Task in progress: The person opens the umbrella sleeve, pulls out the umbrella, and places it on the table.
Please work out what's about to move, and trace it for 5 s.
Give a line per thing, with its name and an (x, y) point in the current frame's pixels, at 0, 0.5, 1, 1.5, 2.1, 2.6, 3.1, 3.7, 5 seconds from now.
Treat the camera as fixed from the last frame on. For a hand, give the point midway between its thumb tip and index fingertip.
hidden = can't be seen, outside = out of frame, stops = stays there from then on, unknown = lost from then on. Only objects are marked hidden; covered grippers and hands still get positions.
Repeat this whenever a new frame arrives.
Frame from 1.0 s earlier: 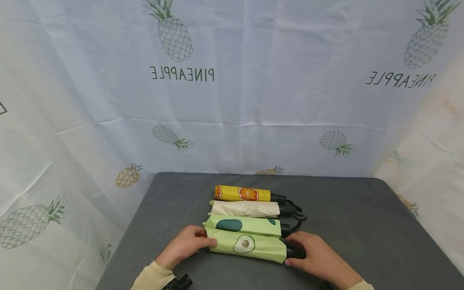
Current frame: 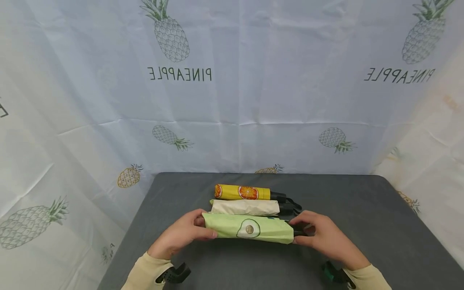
green sleeve with avocado-half print: (249, 228) (252, 216) (255, 214) (255, 216) (256, 215) (254, 214) stops
black and green folded umbrella: (299, 232) (301, 219) (305, 215) (305, 215) (307, 213) (306, 215) (306, 212) (309, 211) (318, 210)
left hand: (214, 229) (218, 218) (221, 217) (225, 213) (225, 213) (224, 213) (222, 212) stops
right hand: (292, 236) (295, 220) (298, 216) (296, 214) (304, 212) (311, 210) (316, 209) (327, 207) (340, 207)

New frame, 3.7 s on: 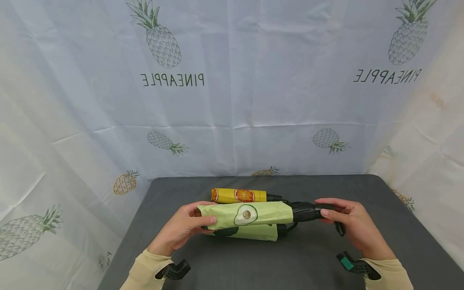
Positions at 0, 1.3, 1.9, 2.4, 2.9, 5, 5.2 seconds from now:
green sleeve with avocado-half print: (246, 214) (248, 214) (247, 213) (245, 212) (244, 211) (243, 258) (244, 258)
black and green folded umbrella: (304, 212) (314, 211) (318, 209) (322, 209) (327, 209) (343, 200) (340, 199)
left hand: (215, 215) (215, 217) (213, 216) (210, 214) (210, 214) (213, 252) (210, 249)
right hand: (321, 208) (334, 206) (346, 205) (354, 204) (367, 205) (379, 203) (371, 202)

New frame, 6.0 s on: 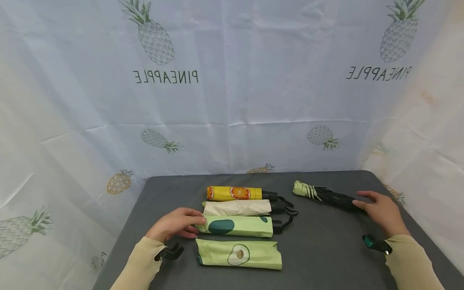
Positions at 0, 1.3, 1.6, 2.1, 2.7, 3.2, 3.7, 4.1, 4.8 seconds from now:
green sleeve with dark green ovals: (236, 226) (236, 227) (236, 226) (237, 226) (238, 221) (239, 218) stops
black and green folded umbrella: (278, 226) (278, 225) (278, 225) (280, 225) (284, 220) (285, 218) (288, 214) stops
left hand: (202, 222) (203, 230) (204, 231) (206, 230) (209, 222) (211, 218) stops
right hand: (355, 198) (275, 230) (275, 230) (276, 230) (282, 223) (283, 219) (284, 216) (287, 213) (293, 210)

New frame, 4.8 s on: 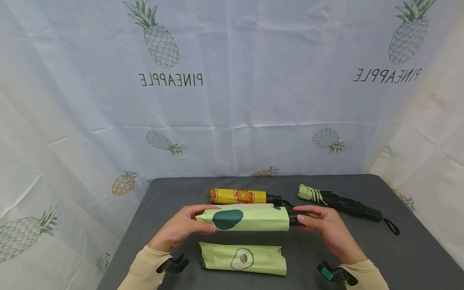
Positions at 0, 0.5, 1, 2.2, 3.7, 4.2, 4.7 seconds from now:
black and green folded umbrella: (294, 219) (294, 218) (295, 217) (298, 216) (308, 212) (312, 212) (315, 212)
right hand: (297, 214) (300, 213) (302, 212) (308, 209) (332, 204) (338, 203) (350, 202)

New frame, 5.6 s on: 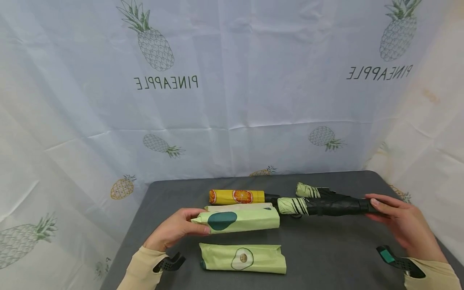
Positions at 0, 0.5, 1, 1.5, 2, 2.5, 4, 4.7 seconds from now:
green sleeve with dark green ovals: (237, 220) (235, 231) (237, 233) stops
black and green folded umbrella: (326, 206) (339, 209) (348, 211) (347, 218) (340, 214) stops
left hand: (210, 226) (211, 231) (211, 237) (204, 231) (203, 215) (206, 219) (208, 214) (212, 209)

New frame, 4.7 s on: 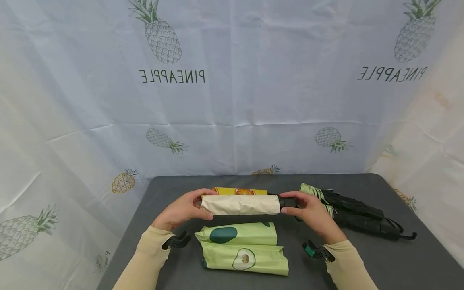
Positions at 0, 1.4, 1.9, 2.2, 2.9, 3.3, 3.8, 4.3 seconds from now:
right hand: (282, 204) (292, 200) (296, 199) (297, 198) (301, 197) (304, 196) (307, 196) (310, 195)

